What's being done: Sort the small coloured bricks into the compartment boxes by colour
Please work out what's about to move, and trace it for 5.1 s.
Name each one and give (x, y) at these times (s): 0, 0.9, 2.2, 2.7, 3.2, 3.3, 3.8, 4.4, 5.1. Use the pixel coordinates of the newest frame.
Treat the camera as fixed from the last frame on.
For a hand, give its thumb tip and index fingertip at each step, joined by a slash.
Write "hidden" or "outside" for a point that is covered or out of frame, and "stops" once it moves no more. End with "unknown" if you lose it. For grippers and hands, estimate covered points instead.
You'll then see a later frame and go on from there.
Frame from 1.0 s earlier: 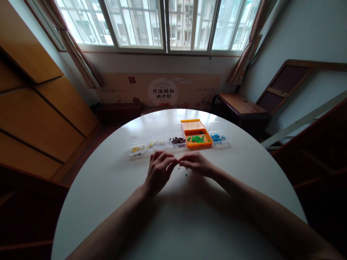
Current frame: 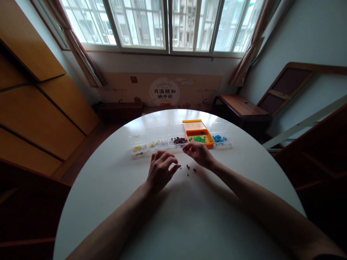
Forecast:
small dark brown brick: (188, 167) (188, 167) (188, 167) (188, 167) (188, 167) (187, 167) (184, 165) (181, 162) (184, 145)
left hand: (180, 164)/(176, 165) (179, 165)/(177, 167) (181, 165)/(177, 164) (179, 166)/(176, 164) (184, 174)/(189, 172) (184, 174)/(188, 174) (183, 171)/(184, 172) (180, 162)/(181, 163) (164, 151)/(165, 148)
right hand: (184, 151)/(183, 151) (196, 171)/(194, 171) (184, 163)/(183, 164) (186, 137)/(184, 136) (191, 147)/(189, 147) (191, 148)/(189, 149) (190, 152)/(188, 153) (184, 162)/(184, 165) (185, 145)/(184, 144)

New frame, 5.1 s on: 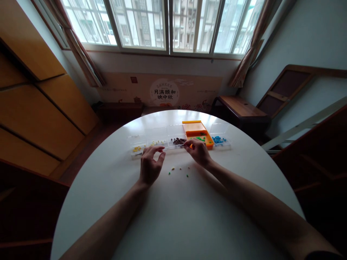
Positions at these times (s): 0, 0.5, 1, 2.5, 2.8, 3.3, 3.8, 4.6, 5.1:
small white brick: (181, 169) (181, 169) (181, 169) (181, 168) (181, 167) (180, 161) (177, 159) hidden hidden
left hand: (164, 152)/(165, 149) (164, 153)/(164, 150) (169, 156)/(170, 153) (150, 144)/(150, 144) (149, 143)/(150, 144) (172, 157)/(172, 155) (176, 161)/(175, 161) (150, 142)/(151, 141) (156, 144)/(156, 143)
right hand: (185, 146)/(184, 145) (186, 148)/(185, 147) (192, 167)/(189, 168) (183, 169)/(179, 169) (185, 170)/(181, 168) (180, 162)/(179, 163) (177, 159)/(175, 161) (179, 171)/(173, 169) (179, 169)/(175, 170)

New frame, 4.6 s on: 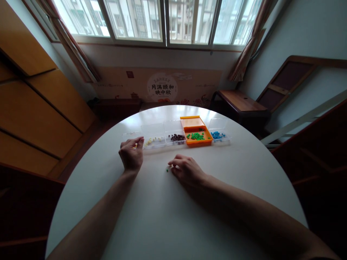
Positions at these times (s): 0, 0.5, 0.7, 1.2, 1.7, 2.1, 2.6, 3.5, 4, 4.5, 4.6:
small green brick: (167, 170) (167, 170) (167, 170) (167, 170) (167, 170) (167, 170) (167, 170) (174, 158) hidden hidden hidden
small pale yellow brick: (171, 166) (171, 166) (171, 166) (173, 156) hidden hidden hidden hidden hidden hidden hidden
left hand: (142, 139)/(143, 138) (147, 141)/(149, 140) (155, 145)/(156, 144) (171, 158)/(171, 156) (166, 150)/(166, 151) (147, 138)/(146, 138) (166, 160)/(166, 160) (174, 157)/(174, 158) (176, 160)/(174, 161) (178, 168)/(178, 167) (179, 170)/(181, 168)
right hand: (173, 168)/(167, 166) (174, 167)/(170, 167) (173, 165)/(170, 167) (174, 154)/(173, 158) (175, 154)/(172, 155) (175, 157)/(172, 157) (177, 155)/(174, 155) (176, 157)/(173, 159) (185, 146)/(184, 146) (207, 129)/(206, 128) (207, 130)/(206, 129)

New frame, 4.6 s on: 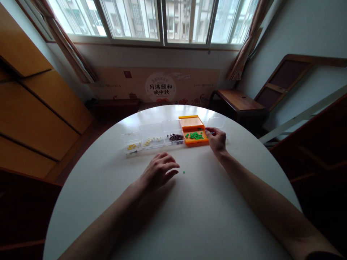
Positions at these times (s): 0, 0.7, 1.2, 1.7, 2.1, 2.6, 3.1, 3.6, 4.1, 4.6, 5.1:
small green brick: (184, 172) (180, 164) (177, 158) hidden hidden hidden hidden hidden hidden hidden hidden
left hand: (178, 171)/(179, 170) (181, 173)/(180, 177) (175, 159)/(176, 160) (175, 160)/(173, 162) (175, 160)/(173, 163) (175, 160)/(173, 163) (175, 159)/(172, 162) (173, 159)/(170, 162) (156, 147)/(147, 131) (141, 148)/(139, 140) (142, 143)/(140, 143)
right hand: (205, 130)/(205, 129) (194, 138)/(192, 137) (180, 160)/(174, 161) (184, 147)/(183, 147) (205, 129)/(204, 130) (208, 127)/(207, 129) (213, 127)/(211, 128) (212, 130)/(210, 130) (204, 136)/(201, 137) stops

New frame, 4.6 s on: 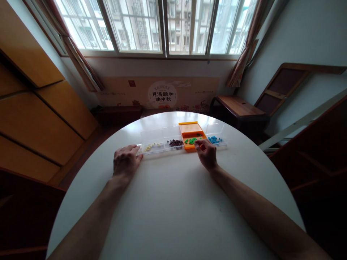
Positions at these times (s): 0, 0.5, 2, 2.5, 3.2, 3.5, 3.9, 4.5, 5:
small clear box of yellow bricks: (137, 150) (137, 150) (130, 152) stops
left hand: (141, 153)/(140, 146) (142, 149)/(141, 149) (155, 157)/(154, 148) (154, 156)/(154, 148) stops
right hand: (197, 143)/(195, 144) (196, 144)/(195, 144) (175, 143)/(175, 129) (173, 147)/(166, 135) (172, 145)/(172, 139) (184, 129)/(186, 126) (188, 128)/(190, 123) (208, 114)/(197, 118) (187, 148)/(190, 148)

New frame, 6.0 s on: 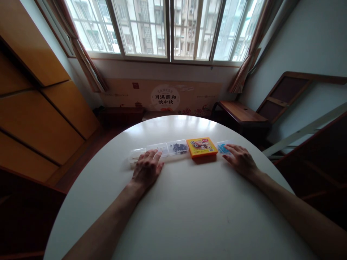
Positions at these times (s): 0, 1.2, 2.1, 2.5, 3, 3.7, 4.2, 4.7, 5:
orange box of green bricks: (202, 148) (200, 149) (224, 135) (230, 142) (233, 144) stops
clear box of dark brown bricks: (178, 147) (178, 147) (178, 147) (178, 147) (177, 148) (227, 133) (235, 141) stops
clear box of white and cream bricks: (157, 149) (157, 149) (157, 149) (157, 149) (157, 149) (157, 149) (163, 152) (166, 153) (194, 138)
left hand: (161, 162)/(162, 153) (160, 163)/(161, 154) (160, 162)/(161, 153) (161, 162)/(162, 153) (161, 161)/(162, 152) (160, 162)/(162, 153) (161, 163)/(167, 155) (149, 152)/(144, 146) (151, 155)/(142, 149)
right hand: (225, 154)/(224, 146) (200, 159)/(194, 138) (220, 144)/(216, 127) (224, 150)/(222, 134) (179, 162)/(175, 140) (220, 138)/(222, 125) (204, 151)/(203, 134) (172, 162)/(169, 146) (200, 147)/(200, 130)

